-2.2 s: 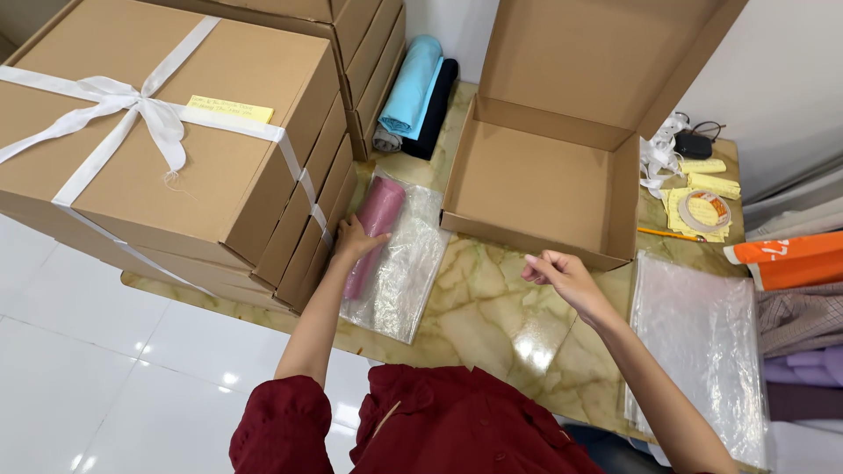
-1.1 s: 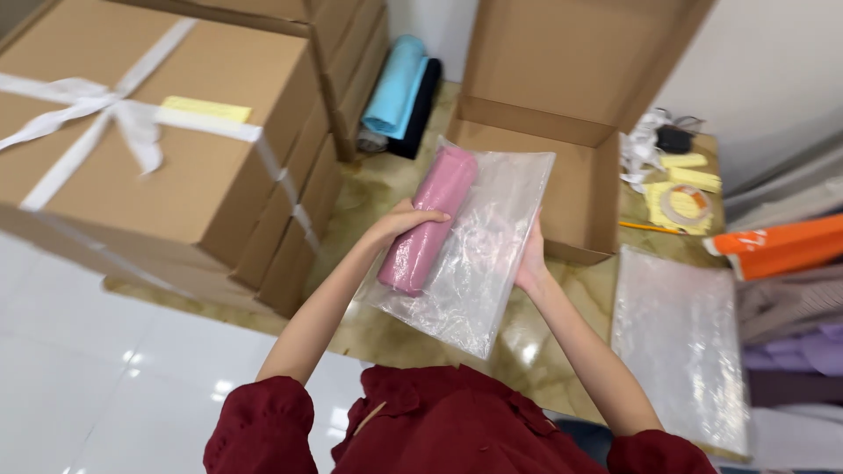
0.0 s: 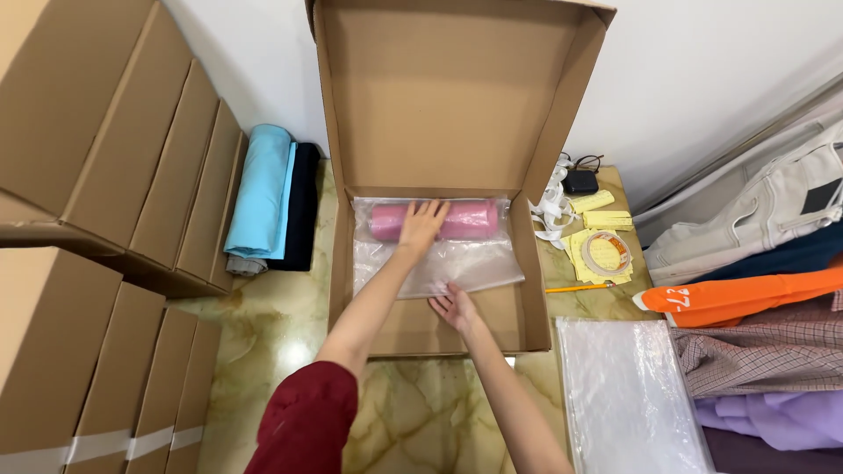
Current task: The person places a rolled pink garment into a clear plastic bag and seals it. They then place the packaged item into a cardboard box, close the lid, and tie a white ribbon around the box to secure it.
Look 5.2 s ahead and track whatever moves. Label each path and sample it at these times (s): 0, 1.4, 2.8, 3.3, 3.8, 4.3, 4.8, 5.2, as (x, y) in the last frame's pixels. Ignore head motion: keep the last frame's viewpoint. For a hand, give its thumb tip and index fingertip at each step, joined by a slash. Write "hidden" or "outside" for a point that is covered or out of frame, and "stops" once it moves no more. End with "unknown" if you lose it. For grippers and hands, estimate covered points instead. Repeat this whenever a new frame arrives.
brown cardboard mailer box: (441, 191) (432, 283) (421, 310) (421, 313) (420, 318) (417, 298) stops
left hand: (437, 235)/(449, 204) (316, 294)/(328, 290) (309, 361)/(303, 366) (313, 380)/(304, 395) (314, 388)/(309, 405) (311, 379)/(299, 394) (309, 370)/(302, 370) (340, 355)/(319, 338)
right hand: (448, 281)/(442, 279) (543, 331)/(538, 323) (511, 362)/(515, 355) (509, 372)/(528, 374) (505, 376)/(531, 371) (398, 402)/(385, 355) (418, 404)/(414, 378) (504, 338)/(503, 332)

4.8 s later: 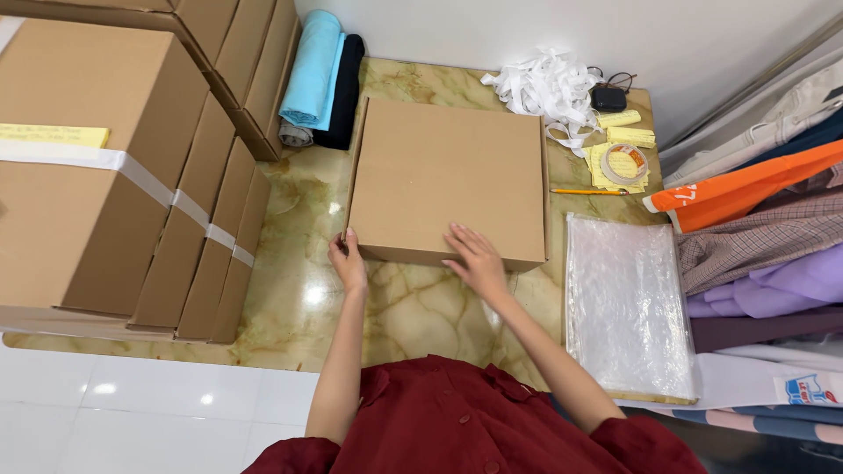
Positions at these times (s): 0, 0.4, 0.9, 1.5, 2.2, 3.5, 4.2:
long white ribbon: hidden hidden hidden hidden hidden (475, 176) (487, 223)
left hand: (350, 227)/(342, 234) (378, 214)/(362, 195) (429, 153)/(425, 140) (439, 129)/(437, 118) (443, 131)/(442, 119) (428, 165)/(429, 169) (451, 204)/(456, 215)
right hand: (441, 263)/(441, 237) (524, 208)/(524, 204) (521, 127)/(525, 117) (492, 100)/(507, 103) (496, 99)/(508, 101) (534, 160)/(528, 158) (560, 209)/(557, 194)

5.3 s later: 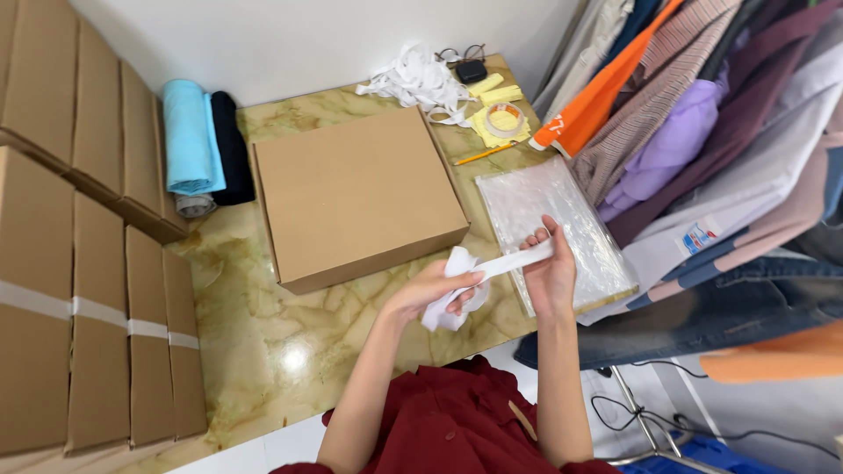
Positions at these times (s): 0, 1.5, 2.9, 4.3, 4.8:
long white ribbon: (477, 273) (543, 331) (458, 313) (491, 314) (510, 299)
left hand: (485, 279)/(479, 285) (501, 336)/(504, 339) (384, 307)/(390, 319) (490, 310)/(504, 318) (499, 332)/(494, 293)
right hand: (559, 227)/(545, 220) (650, 326)/(620, 306) (537, 313)/(547, 312) (500, 297)/(497, 294) (531, 283)/(525, 295)

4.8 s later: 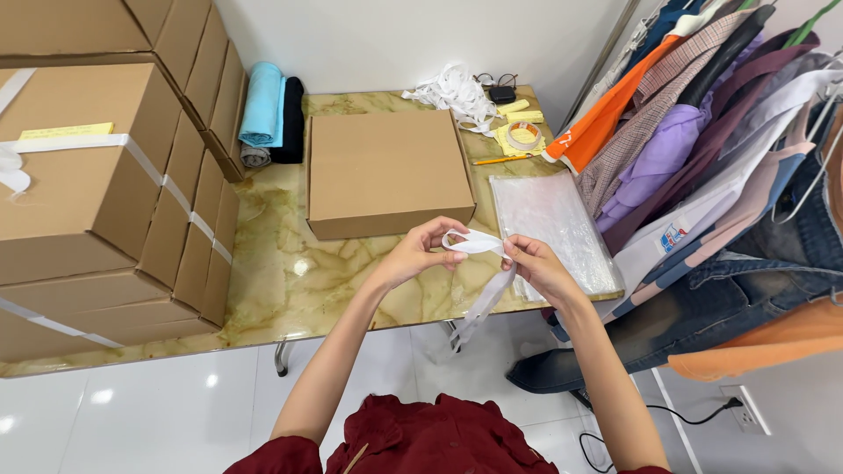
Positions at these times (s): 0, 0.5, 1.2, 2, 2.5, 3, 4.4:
long white ribbon: (482, 245) (500, 255) (474, 269) (423, 279) (418, 266) (411, 260) (389, 164)
left hand: (464, 258)/(467, 230) (477, 258)/(472, 256) (477, 262)/(481, 272) (410, 272)/(408, 285) (360, 261)/(347, 284) (346, 259)/(323, 279) (321, 162)/(306, 163)
right hand: (504, 241)/(499, 254) (529, 253)/(519, 258) (483, 265)/(468, 268) (436, 270)/(442, 276) (479, 248)/(486, 256) (478, 247)/(491, 254) (452, 157)/(468, 154)

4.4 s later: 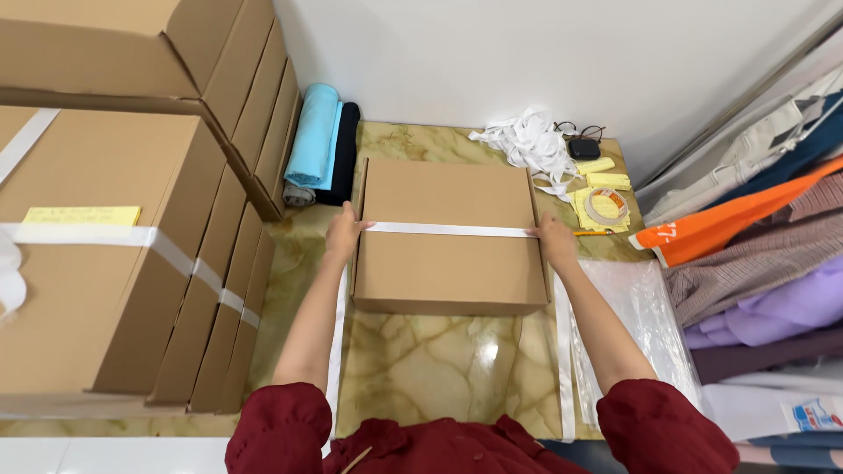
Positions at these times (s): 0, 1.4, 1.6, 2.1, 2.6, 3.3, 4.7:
brown cardboard mailer box: (449, 236) (449, 236) (449, 236) (453, 236) (429, 267) (426, 209) (432, 180)
long white ribbon: (450, 229) (457, 221) (458, 222) (454, 227) (424, 236) (517, 285) (447, 240)
left hand: (373, 220)/(355, 217) (368, 212)/(366, 218) (366, 218)/(365, 224) (363, 225)/(366, 228) (316, 260)/(321, 260) (311, 258)/(320, 260) (414, 224)/(418, 221)
right hand: (525, 230)/(544, 227) (545, 227)/(546, 234) (542, 224)/(541, 231) (535, 242)/(536, 245) (518, 266)/(513, 266) (534, 236)/(527, 236) (458, 220)/(454, 221)

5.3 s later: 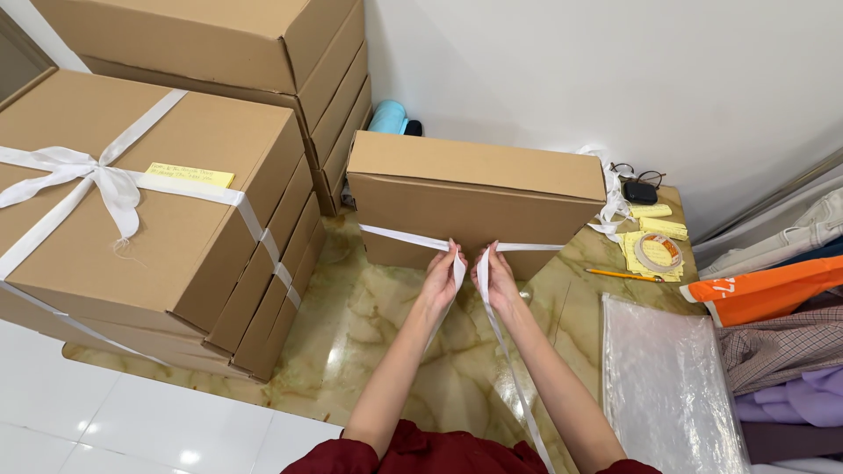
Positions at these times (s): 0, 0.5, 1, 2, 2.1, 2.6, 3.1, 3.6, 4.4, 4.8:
left hand: (455, 240)/(457, 242) (451, 242)/(457, 238) (463, 237)/(467, 236) (472, 242)/(477, 241) (472, 246)/(476, 247) (478, 248)/(483, 251) (473, 253)/(476, 251) (473, 250)/(477, 248) (483, 239)/(482, 243) (483, 242)/(476, 244)
right hand: (493, 240)/(487, 244) (488, 241)/(484, 243) (480, 238)/(477, 239) (477, 239)/(476, 244) (476, 243)/(478, 250) (477, 241)/(479, 252) (477, 241)/(480, 252) (478, 241)/(481, 248) (457, 272)/(458, 272) (534, 342)/(538, 343)

